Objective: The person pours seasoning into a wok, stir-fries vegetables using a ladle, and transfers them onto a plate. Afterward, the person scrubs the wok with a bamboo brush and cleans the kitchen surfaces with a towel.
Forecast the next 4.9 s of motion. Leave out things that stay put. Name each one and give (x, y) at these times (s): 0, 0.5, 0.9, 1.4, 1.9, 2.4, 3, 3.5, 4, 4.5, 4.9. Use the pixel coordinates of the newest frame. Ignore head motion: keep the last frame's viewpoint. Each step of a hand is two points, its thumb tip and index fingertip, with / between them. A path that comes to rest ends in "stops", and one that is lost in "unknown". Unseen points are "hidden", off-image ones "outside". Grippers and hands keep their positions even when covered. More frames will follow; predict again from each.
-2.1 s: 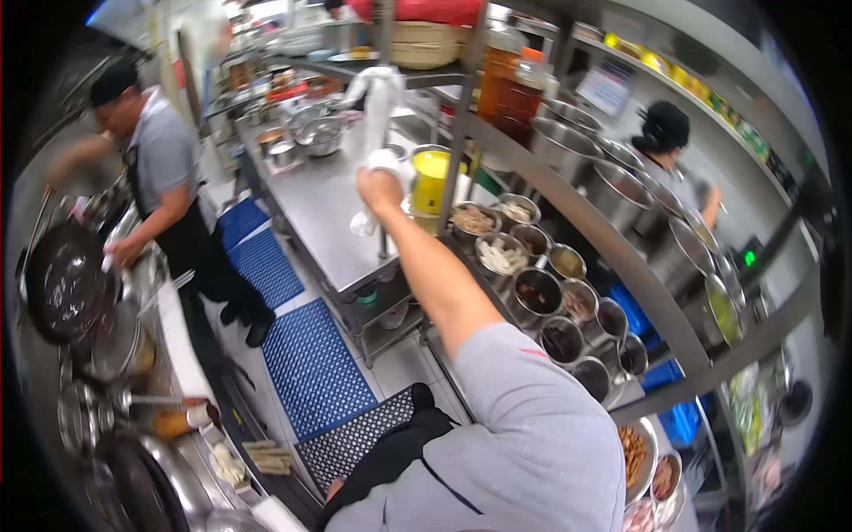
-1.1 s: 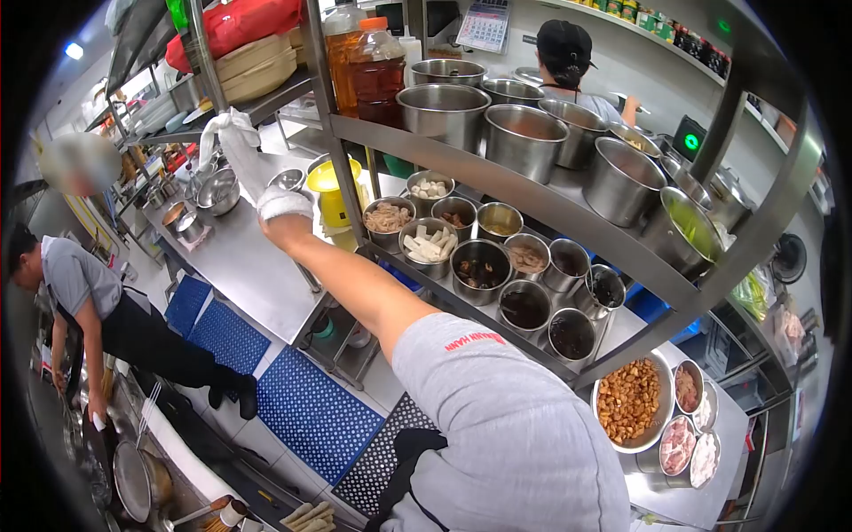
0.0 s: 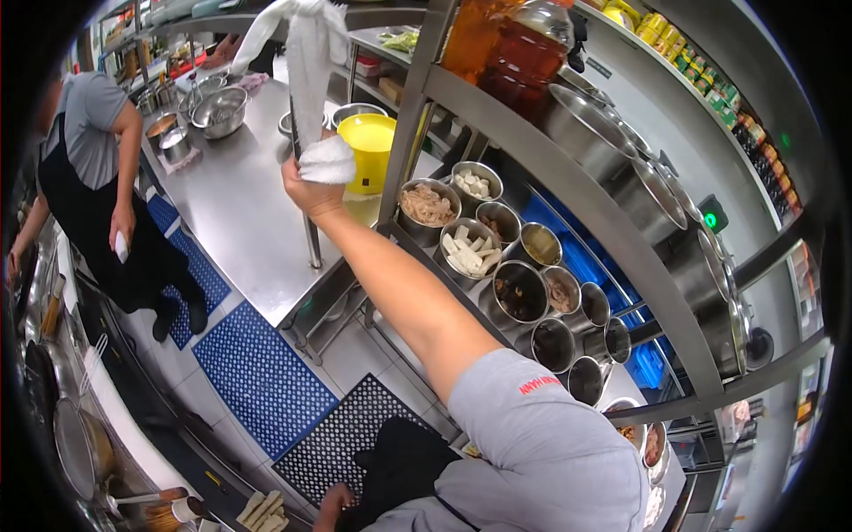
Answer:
white towel: (311, 93) (356, 62) (351, 49) (349, 46) (337, 29) (339, 48) (320, 92) (314, 125) (288, 157) (281, 174) (342, 267)
left hand: (349, 487)/(346, 491) (381, 444)/(376, 434) (372, 513)/(373, 516) (370, 499)/(365, 497) (371, 510)/(367, 506) outside unknown
right hand: (296, 157)/(310, 140) (301, 157)/(324, 151) (299, 140)/(327, 129) (302, 142)/(323, 126) (302, 137)/(321, 126) (291, 143)/(315, 133) (293, 157)/(307, 151) (303, 235)/(315, 203) (400, 388)/(402, 383) (464, 502)/(465, 505) (481, 492)/(479, 487)

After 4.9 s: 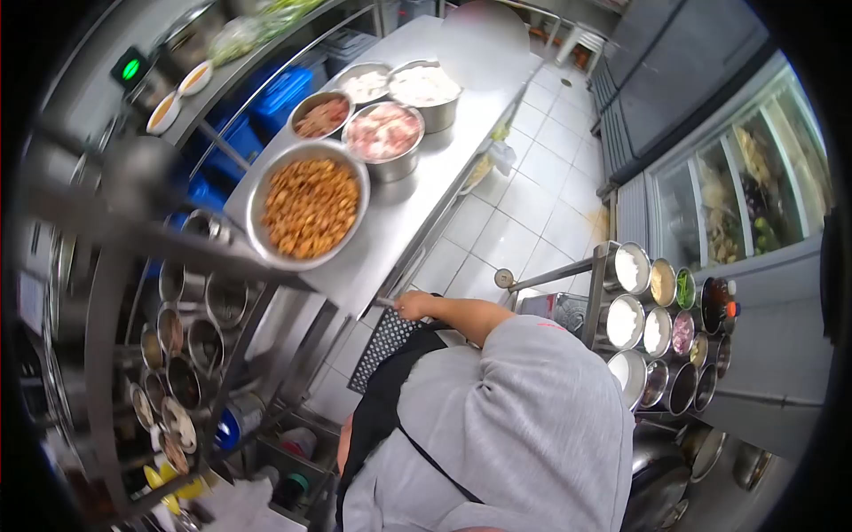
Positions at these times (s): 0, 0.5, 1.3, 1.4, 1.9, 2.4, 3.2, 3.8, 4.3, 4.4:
left hand: (356, 419)/(357, 415) (437, 271)/(451, 265) (571, 145)/(562, 151) (564, 161)/(556, 165) (572, 138)/(569, 140) (549, 76)/(549, 79) (547, 89)/(543, 93) (472, 22)/(471, 23) (474, 54)/(473, 60) (476, 51)/(474, 56)
right hand: (404, 313)/(402, 310) (511, 256)/(511, 258) (559, 225)/(557, 228) (566, 220)/(563, 222) (599, 213)/(597, 218) (630, 128)/(628, 131) (552, 42)/(549, 44) (544, 42)/(546, 46) (458, 15)/(458, 17) (447, 11)/(447, 12)

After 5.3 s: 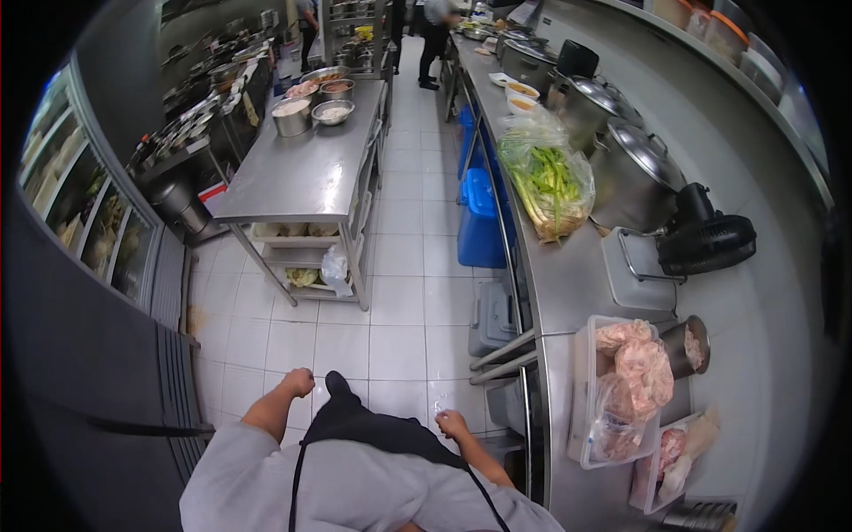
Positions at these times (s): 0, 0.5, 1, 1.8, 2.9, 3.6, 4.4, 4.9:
left hand: (311, 386)/(311, 386) (391, 376)/(402, 374) (264, 398)/(250, 398) (428, 224)/(443, 211) (443, 267)/(451, 259) (269, 416)/(266, 415) (296, 424)/(292, 417) (280, 438)/(281, 431)
right hand: (435, 419)/(436, 419) (452, 453)/(453, 452) (458, 425)/(464, 426) (441, 248)/(467, 209) (448, 262)/(448, 251) (450, 449)/(456, 452) (442, 474)/(447, 482) (356, 348)/(364, 343)

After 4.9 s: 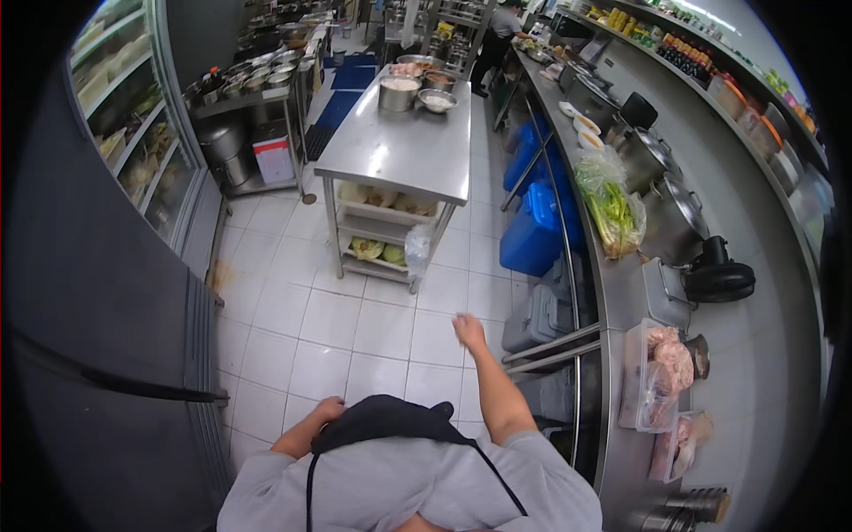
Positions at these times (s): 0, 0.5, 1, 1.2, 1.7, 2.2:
left hand: (346, 411)/(343, 403) (272, 412)/(273, 416) (297, 318)/(290, 330) (289, 259)/(285, 266) (237, 340)/(234, 347) (234, 160)/(234, 159)
right hand: (452, 323)/(457, 320) (428, 408)/(437, 413) (358, 291)/(364, 289) (297, 191)/(298, 188) (297, 166)/(301, 163) (296, 162)/(301, 162)

